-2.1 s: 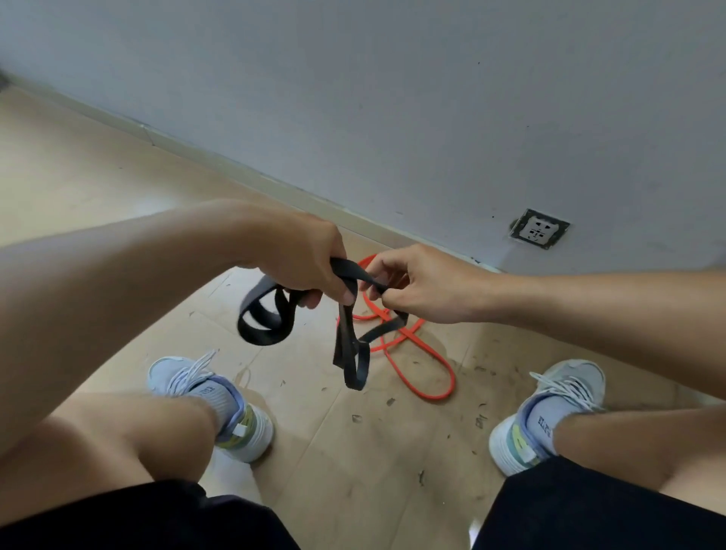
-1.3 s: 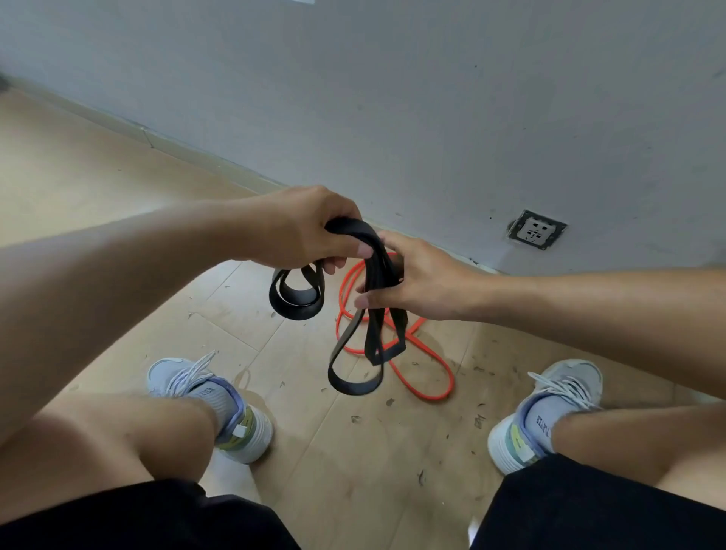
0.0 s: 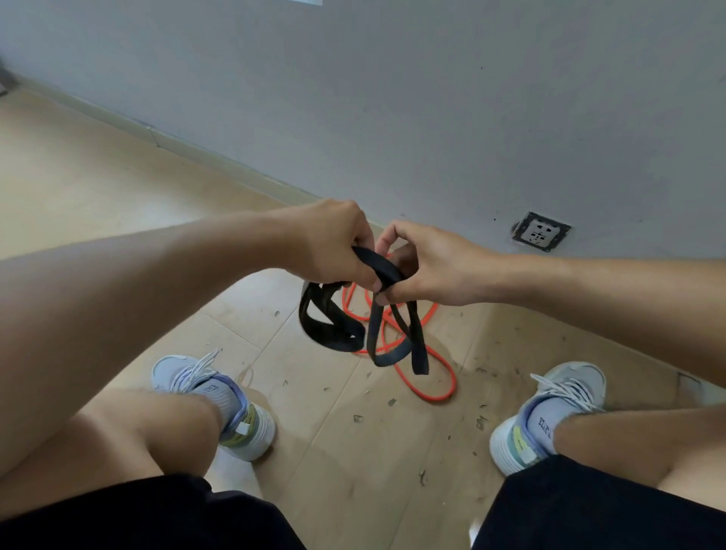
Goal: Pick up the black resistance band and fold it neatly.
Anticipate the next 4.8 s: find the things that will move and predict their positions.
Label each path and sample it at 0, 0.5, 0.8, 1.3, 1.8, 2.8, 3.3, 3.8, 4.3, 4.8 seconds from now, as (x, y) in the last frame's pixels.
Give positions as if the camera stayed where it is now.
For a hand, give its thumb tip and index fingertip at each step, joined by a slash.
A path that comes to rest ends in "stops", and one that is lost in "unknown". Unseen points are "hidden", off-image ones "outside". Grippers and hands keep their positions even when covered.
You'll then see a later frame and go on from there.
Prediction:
black resistance band: (374, 263) (373, 276) (370, 284) (373, 256) (335, 232) (352, 235) (369, 231) (376, 240) (380, 247) (411, 194)
left hand: (382, 285)/(363, 276) (369, 289)/(370, 281) (366, 303)/(371, 291) (390, 297)/(369, 273) (345, 198)/(314, 204) (373, 205)/(336, 211) (389, 255)/(369, 237) (386, 273)/(370, 258) (399, 277)/(382, 257) (415, 225)/(408, 183)
right hand: (383, 303)/(382, 263) (387, 300)/(373, 293) (393, 291)/(377, 301) (397, 325)/(399, 315) (439, 312)/(437, 316) (433, 314)/(431, 275) (394, 270)/(392, 253) (400, 251)/(387, 236) (399, 265)/(389, 235) (426, 216)/(432, 180)

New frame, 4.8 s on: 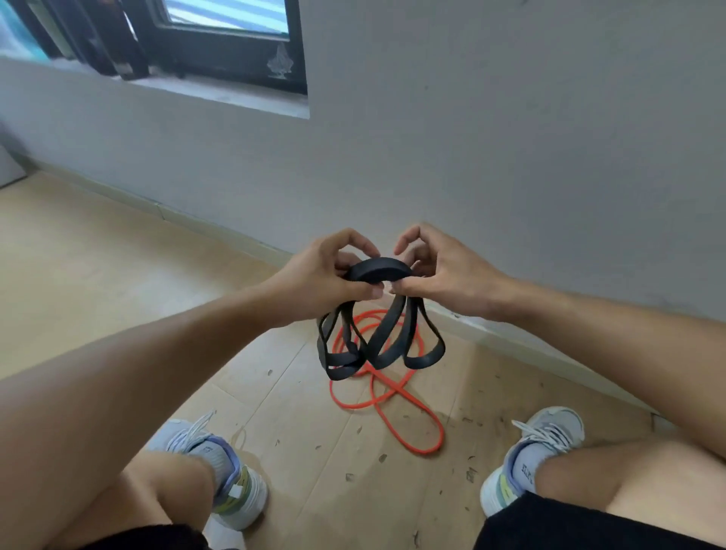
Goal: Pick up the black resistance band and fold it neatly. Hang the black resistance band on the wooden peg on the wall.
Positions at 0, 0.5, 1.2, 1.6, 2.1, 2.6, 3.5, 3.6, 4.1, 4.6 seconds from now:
black resistance band: (379, 269) (471, 76) hidden hidden hidden hidden hidden hidden hidden hidden
left hand: (383, 293)/(377, 261) (465, 101)/(447, 64) unknown
right hand: (392, 285)/(394, 258) (485, 112)/(508, 82) unknown

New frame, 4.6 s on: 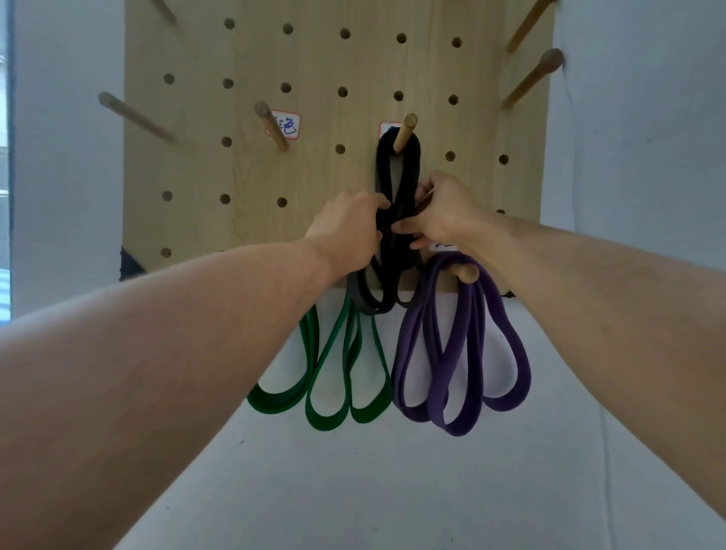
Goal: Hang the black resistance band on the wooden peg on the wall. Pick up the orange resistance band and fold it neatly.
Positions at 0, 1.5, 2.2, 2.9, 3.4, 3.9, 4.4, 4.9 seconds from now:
black resistance band: (405, 193) (412, 190) (376, 198) hidden hidden hidden hidden hidden
left hand: (376, 229)/(387, 197) (361, 256)/(367, 264) (339, 305)/(339, 263) outside outside outside outside outside
right hand: (393, 232)/(412, 202) (417, 232)/(428, 220) (360, 295)/(361, 279) outside outside outside outside outside

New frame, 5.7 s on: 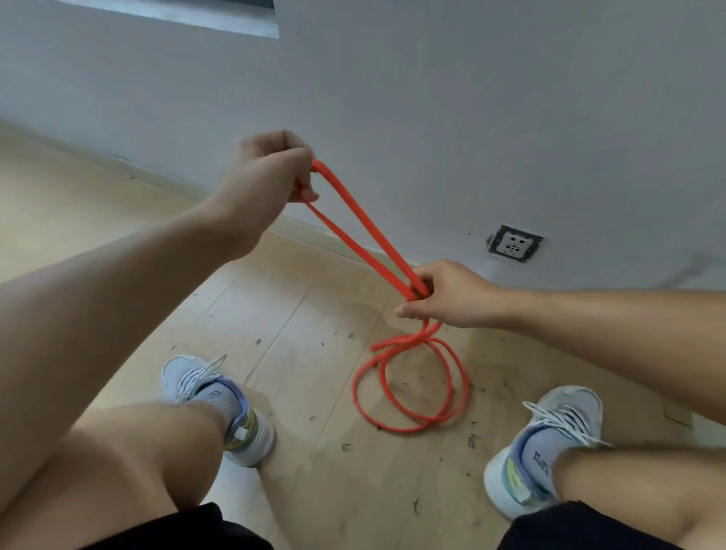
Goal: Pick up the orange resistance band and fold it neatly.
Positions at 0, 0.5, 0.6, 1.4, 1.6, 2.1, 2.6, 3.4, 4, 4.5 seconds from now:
orange resistance band: (417, 290) (429, 321) (418, 323) (399, 256) (403, 247) (386, 248) (387, 179) (393, 126) (385, 165) (413, 242)
left hand: (301, 180)/(308, 177) (264, 293)/(271, 263) (332, 294)/(333, 252) (323, 200)/(313, 202) (298, 262)/(293, 246) (386, 271)/(372, 270) (383, 188)/(377, 189) (368, 167)/(364, 174) (380, 173)/(379, 157) (405, 186)/(399, 173)
right hand: (396, 314)/(418, 308) (415, 299)/(411, 288) (397, 300)/(391, 278) (436, 320)/(431, 314) (419, 291)/(421, 274) (380, 262)/(393, 232) (402, 275)/(404, 275) (434, 167)/(430, 137) (404, 254)/(394, 222) (392, 259)/(393, 253)

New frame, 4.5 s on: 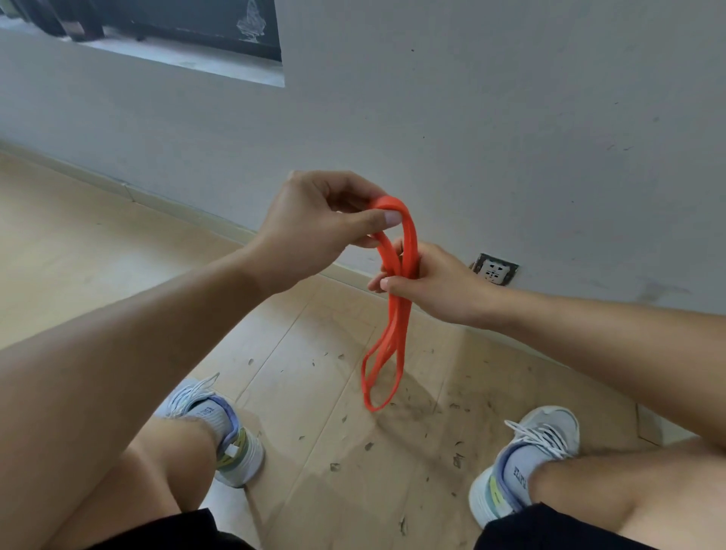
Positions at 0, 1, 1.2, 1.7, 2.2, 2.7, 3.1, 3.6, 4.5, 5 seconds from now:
orange resistance band: (400, 266) (408, 262) (411, 252) (413, 262) (388, 296) (376, 299) (374, 281) (380, 271) (361, 292) (366, 303)
left hand: (392, 219)/(387, 208) (363, 221)/(361, 200) (346, 224)/(346, 211) (335, 237)/(331, 224) (393, 329)/(382, 290) (376, 309)/(363, 310) (376, 282)/(364, 280) (355, 291)/(347, 278) (334, 320)/(346, 306) (373, 324)/(364, 325)
right hand: (382, 280)/(382, 276) (387, 274)/(386, 268) (391, 267)/(392, 259) (391, 281)/(402, 263) (375, 312)/(382, 301) (380, 328)/(381, 297) (373, 308)/(369, 298) (381, 297)/(379, 288) (383, 306)/(387, 292) (366, 320)/(366, 299)

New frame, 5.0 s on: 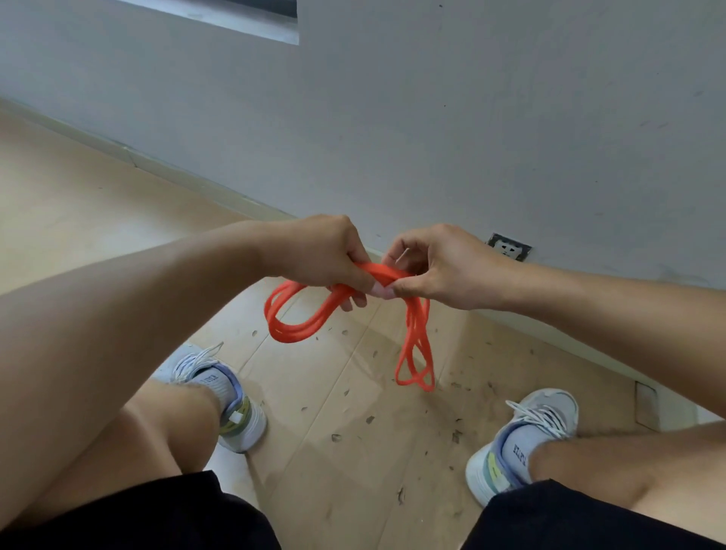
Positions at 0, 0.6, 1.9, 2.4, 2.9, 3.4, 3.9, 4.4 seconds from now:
orange resistance band: (381, 274) (381, 258) (386, 255) (383, 262) (378, 259) (387, 252) (371, 241) (395, 255)
left hand: (388, 296)/(378, 297) (367, 276)/(363, 277) (378, 262)/(368, 265) (384, 279)/(373, 276) (368, 284)/(369, 286) (398, 223)/(364, 259) (366, 222)/(356, 261) (395, 238)/(367, 257)
right hand: (380, 292)/(380, 271) (387, 287)/(384, 268) (389, 293)/(389, 283) (384, 296)/(387, 289) (380, 303)/(392, 279) (382, 292)/(386, 288) (388, 281)/(384, 272) (409, 303)/(397, 290)

